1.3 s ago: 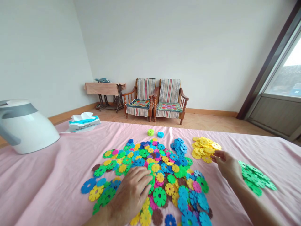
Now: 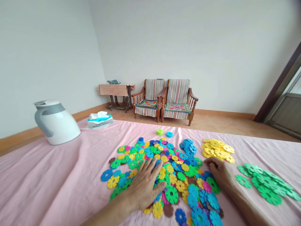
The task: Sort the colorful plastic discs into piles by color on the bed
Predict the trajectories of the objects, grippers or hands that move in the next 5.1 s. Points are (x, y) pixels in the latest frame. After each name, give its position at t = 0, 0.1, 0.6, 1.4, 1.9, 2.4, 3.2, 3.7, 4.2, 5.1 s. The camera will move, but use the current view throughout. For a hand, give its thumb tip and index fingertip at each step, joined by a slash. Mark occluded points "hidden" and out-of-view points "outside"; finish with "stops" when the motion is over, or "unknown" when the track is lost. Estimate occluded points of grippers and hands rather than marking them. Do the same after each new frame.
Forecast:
green flower disc: hidden hidden hidden hidden hidden (175, 178) (187, 180) (221, 164) hidden hidden
yellow flower disc: (113, 181) (113, 181) (115, 188) (155, 180) stops
green flower disc: hidden hidden (116, 198) (166, 196) stops
left hand: (166, 185)/(164, 163) (165, 180)/(165, 161) (117, 204)/(123, 175) (157, 163)/(161, 156) (156, 172)/(159, 175) stops
right hand: (210, 163)/(204, 163) (210, 163)/(204, 163) (209, 164)/(204, 164) (209, 162)/(204, 162) (174, 181)/(165, 168) (179, 182)/(177, 178) (189, 173)/(193, 179) (222, 159)/(224, 164) (244, 167)/(246, 164) (176, 183)/(165, 167)

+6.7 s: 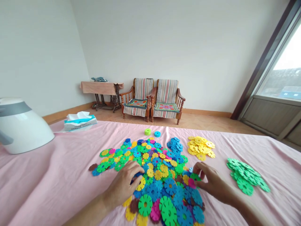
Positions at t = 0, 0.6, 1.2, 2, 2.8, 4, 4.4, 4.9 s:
green flower disc: (195, 178) (230, 165) hidden hidden hidden hidden hidden hidden
green flower disc: hidden hidden hidden hidden hidden (179, 167) (179, 167) (166, 164)
green flower disc: (166, 207) (166, 207) (166, 207) (168, 195) (172, 184) (166, 199) stops
right hand: (194, 179)/(195, 177) (229, 161)/(230, 167) (194, 169)/(192, 173) (172, 195)/(168, 192) (178, 181)/(177, 183) (186, 159)/(183, 155) (184, 162)/(183, 158) (174, 169)/(164, 165)

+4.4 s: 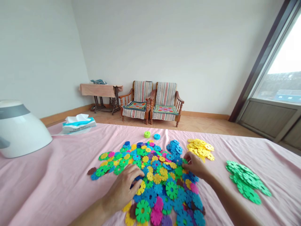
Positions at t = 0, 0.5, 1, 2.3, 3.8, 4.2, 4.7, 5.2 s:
green flower disc: (179, 170) (166, 167) (225, 162) hidden hidden hidden hidden hidden
dark blue flower disc: hidden hidden hidden hidden hidden hidden (154, 177) (164, 171)
light blue flower disc: hidden hidden (168, 155) (185, 151) hidden hidden hidden hidden
right hand: (184, 165)/(183, 161) (175, 172)/(164, 168) (224, 159)/(224, 160) (188, 152)/(184, 153) (168, 158)/(159, 151) (163, 171)/(150, 160) (160, 180)/(154, 168) (165, 170)/(166, 173)

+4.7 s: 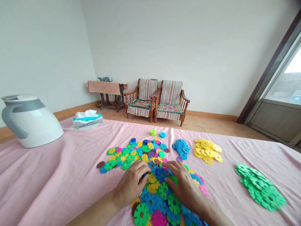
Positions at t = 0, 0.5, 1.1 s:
dark blue flower disc: (161, 174) (171, 169) (196, 160)
right hand: (167, 178)/(160, 165) (172, 168)/(173, 171) (198, 158)/(197, 159)

